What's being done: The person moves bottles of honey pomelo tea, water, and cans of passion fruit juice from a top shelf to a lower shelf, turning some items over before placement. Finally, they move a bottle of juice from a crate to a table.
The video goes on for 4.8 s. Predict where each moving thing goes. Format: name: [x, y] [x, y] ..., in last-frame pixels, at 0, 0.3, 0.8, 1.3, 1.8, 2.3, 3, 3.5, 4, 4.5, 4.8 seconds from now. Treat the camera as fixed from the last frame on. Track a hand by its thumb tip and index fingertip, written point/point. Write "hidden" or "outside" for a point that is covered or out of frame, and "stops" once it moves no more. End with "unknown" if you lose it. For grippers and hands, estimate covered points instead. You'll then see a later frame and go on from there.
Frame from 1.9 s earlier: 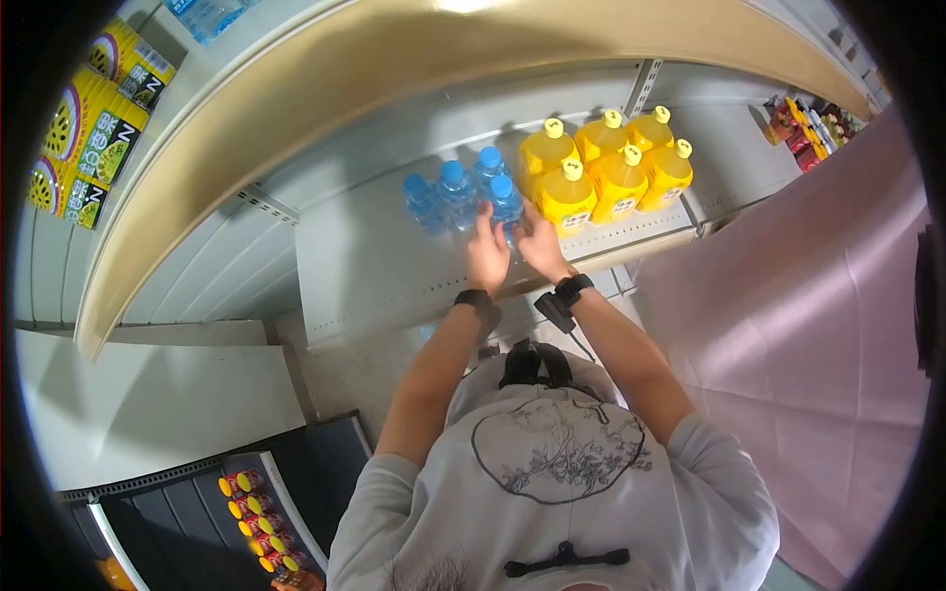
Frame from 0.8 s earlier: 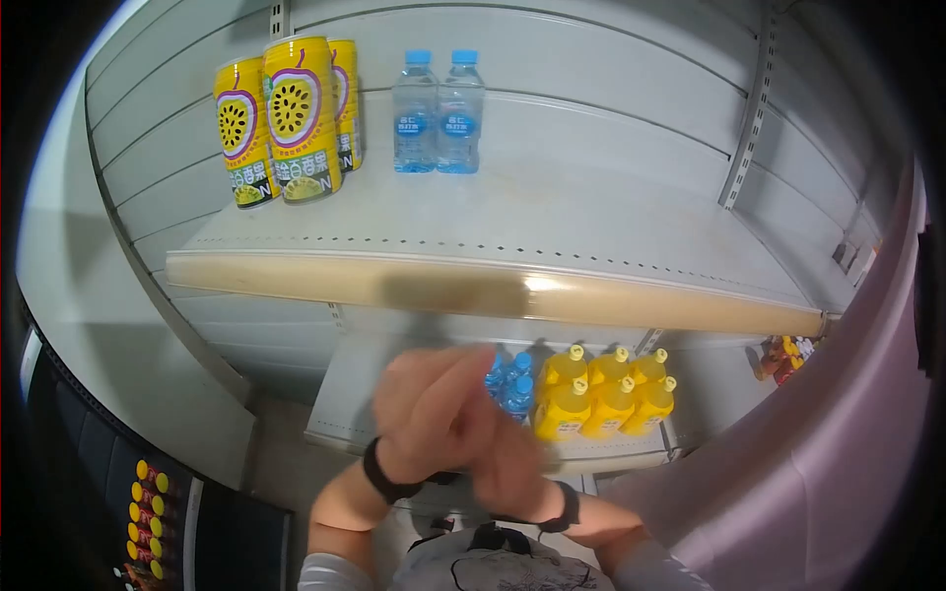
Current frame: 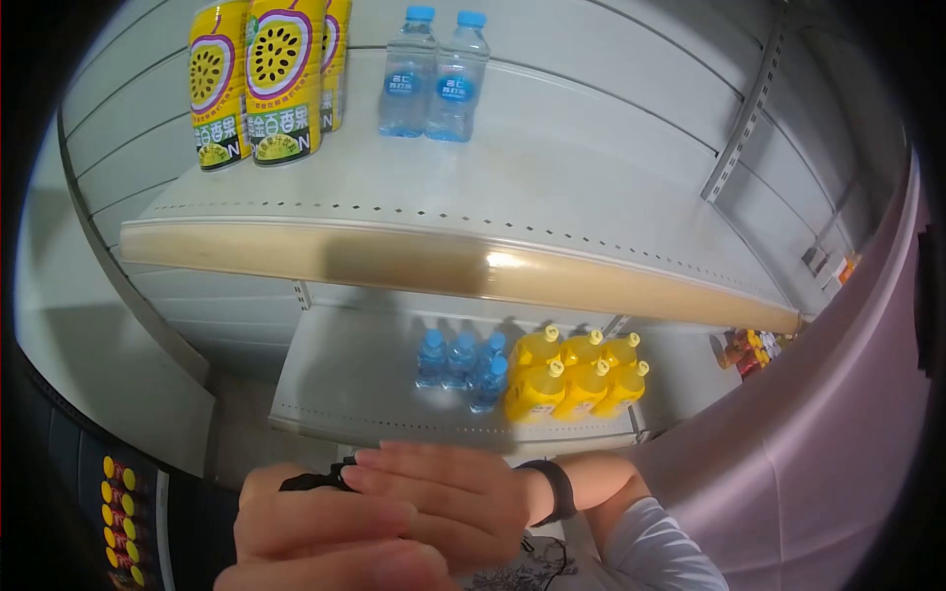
small water bottle with blue cap: [457, 81] [457, 81] [457, 81] [457, 81] [459, 82] [470, 81] outside outside [527, 448] [464, 404] [458, 396]
right hand: [407, 530]/[383, 488] [401, 500]/[374, 458] outside/[552, 9] [485, 60]/[495, 68] [464, 94]/[470, 86] [478, 76]/[488, 89] outside [705, 53]/[734, 19] [579, 477]/[641, 418] [471, 422]/[478, 406] [466, 412]/[473, 399]

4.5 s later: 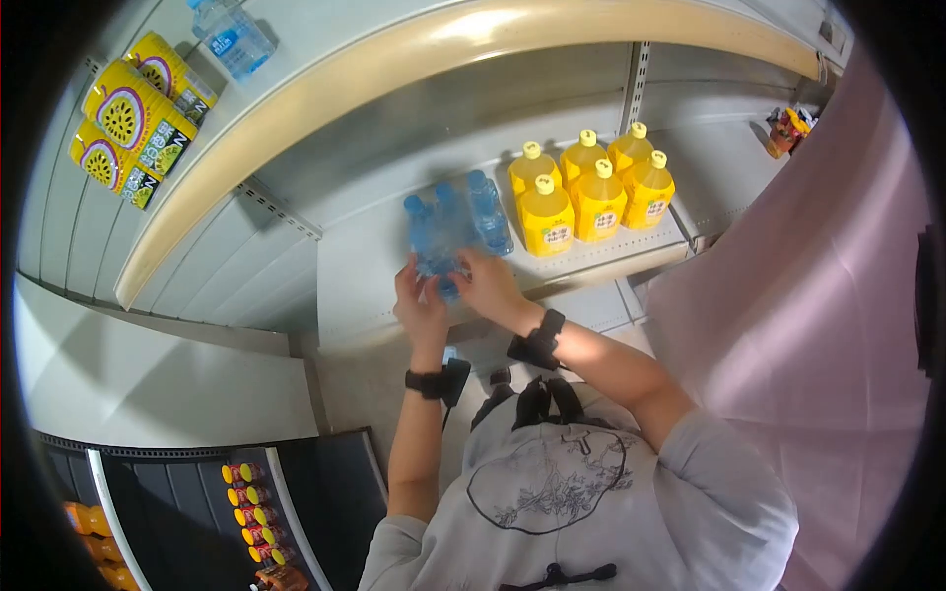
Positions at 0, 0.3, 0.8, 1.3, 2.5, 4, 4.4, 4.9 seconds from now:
small water bottle with blue cap: [439, 259] [454, 252] [459, 248] [459, 242] stops
small water bottle with blue cap: [231, 35] [231, 35] [231, 35] [231, 35] [231, 35] [231, 35] [234, 33] outside
left hand: [430, 278]/[413, 256] [446, 268]/[434, 251] [452, 255]/[441, 240] [455, 251]/[441, 234] [143, 369]/[218, 154] outside/[193, 14] [208, 7]/[215, 20] unknown
right hand: [453, 275]/[457, 254] [467, 266]/[471, 250] [469, 257]/[477, 246] [472, 255]/[479, 242] [374, 306]/[365, 280] [191, 7]/outside [230, 31]/[249, 17] outside

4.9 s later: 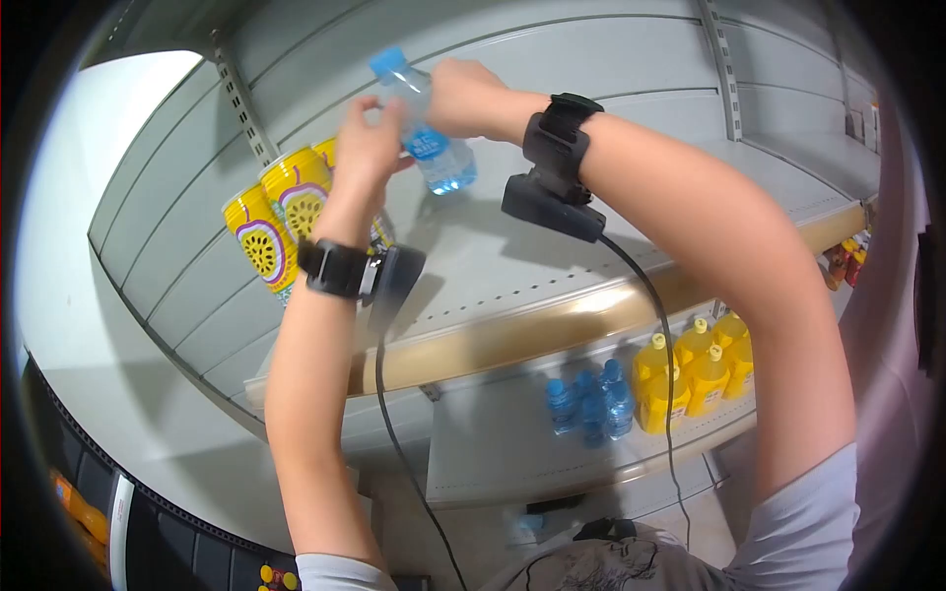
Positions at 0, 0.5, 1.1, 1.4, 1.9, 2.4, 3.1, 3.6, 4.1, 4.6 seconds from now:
small water bottle with blue cap: [424, 129] [479, 192] [585, 493] [575, 462] [556, 444] [561, 436] stops
left hand: [404, 98]/[382, 104] [510, 275]/[392, 221] [593, 533]/[536, 529] [582, 490]/[550, 476] [556, 457]/[540, 443] [557, 442]/[548, 430] [561, 439]/[546, 427] [560, 437]/[548, 428] [561, 434]/[549, 430] [550, 435]/[539, 428]
right hand: [433, 109]/[439, 109] [606, 248]/[644, 140] [650, 493]/[666, 454] [614, 480]/[613, 441] [576, 455]/[574, 436] [571, 443]/[575, 430] [561, 432]/[562, 406] [619, 408]/[629, 376] [593, 422]/[596, 390] [568, 430]/[568, 403]

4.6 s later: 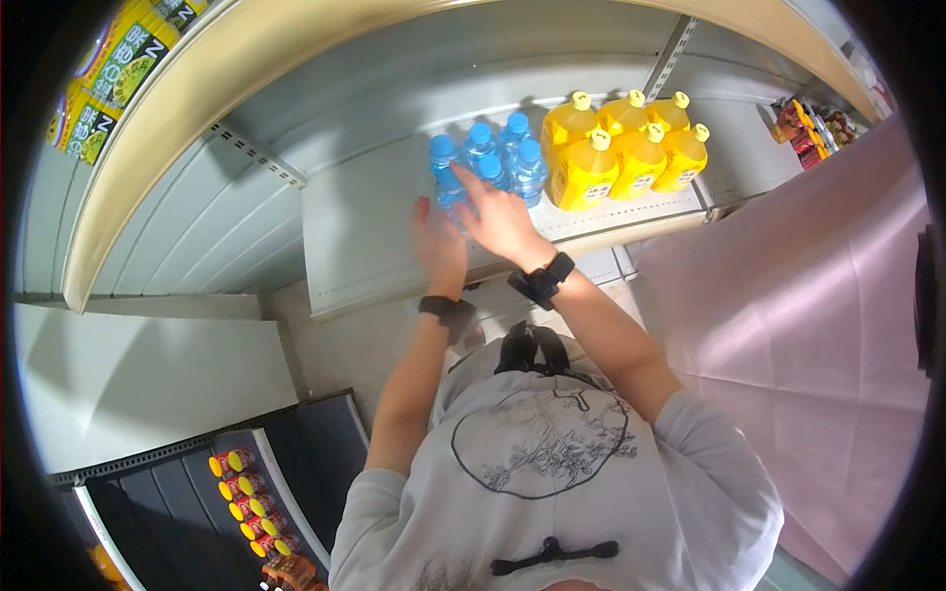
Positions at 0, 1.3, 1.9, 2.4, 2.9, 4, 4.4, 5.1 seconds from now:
yellow passion fruit juice can: [124, 56] [124, 56] [124, 56] [124, 56] [124, 56] hidden hidden [286, 323]
left hand: [440, 211]/[424, 202] [119, 447]/[88, 442] [145, 301]/[130, 290] unknown
right hand: [464, 204]/[462, 167] [301, 399]/[252, 371] [271, 321]/[240, 287] [214, 264]/[216, 237] unknown

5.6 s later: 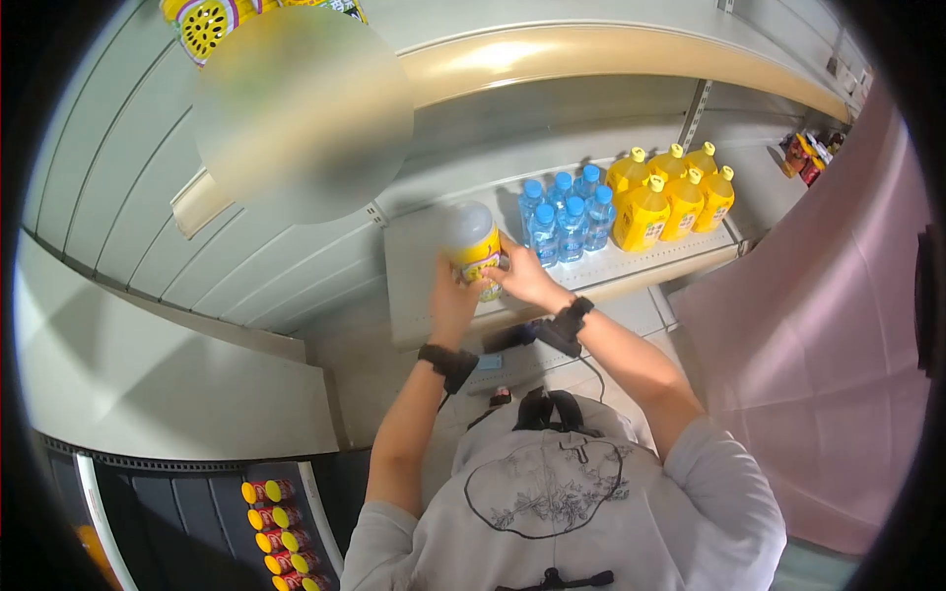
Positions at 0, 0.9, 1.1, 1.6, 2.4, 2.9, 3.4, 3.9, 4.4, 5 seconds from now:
yellow passion fruit juice can: [476, 251] [476, 206] stops
yellow passion fruit juice can: [207, 25] [207, 25] [207, 25] [207, 25] [207, 25] [207, 25] [207, 25] [210, 41] hidden [210, 326]
left hand: [488, 280]/[450, 246] [482, 225]/[456, 191] [481, 224]/[455, 190] [441, 243]/[433, 234] [439, 346]/[433, 339] [104, 195]/[107, 183] [182, 28]/[190, 48] [186, 24]/[200, 23] unknown
right hand: [484, 272]/[490, 236] [475, 212]/[486, 196] [473, 210]/[486, 194] [480, 229]/[500, 212] [507, 311]/[509, 304] [373, 113]/[362, 123] [152, 30]/outside [210, 24]/[236, 13] unknown

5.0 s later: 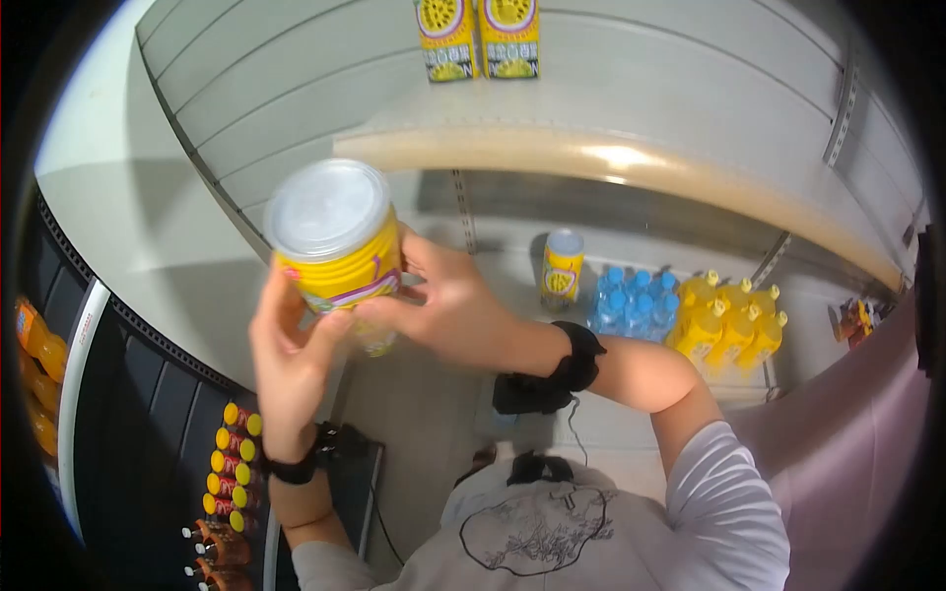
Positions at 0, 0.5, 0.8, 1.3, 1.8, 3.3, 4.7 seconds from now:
yellow passion fruit juice can: [343, 251] [483, 308] [500, 278] [512, 264] [511, 262] [508, 249] [508, 249]
yellow passion fruit juice can: [510, 33] [510, 33] [510, 33] [510, 33] [510, 33] [510, 33] outside
left hand: [343, 312]/[300, 243] [476, 328]/[467, 290] [492, 290]/[490, 261] [502, 273]/[504, 245] [503, 273]/[501, 242] outside outside
right hand: [369, 306]/[370, 231] [484, 327]/[494, 300] [501, 290]/[511, 270] [509, 271]/[520, 254] [510, 271]/[529, 252] outside outside

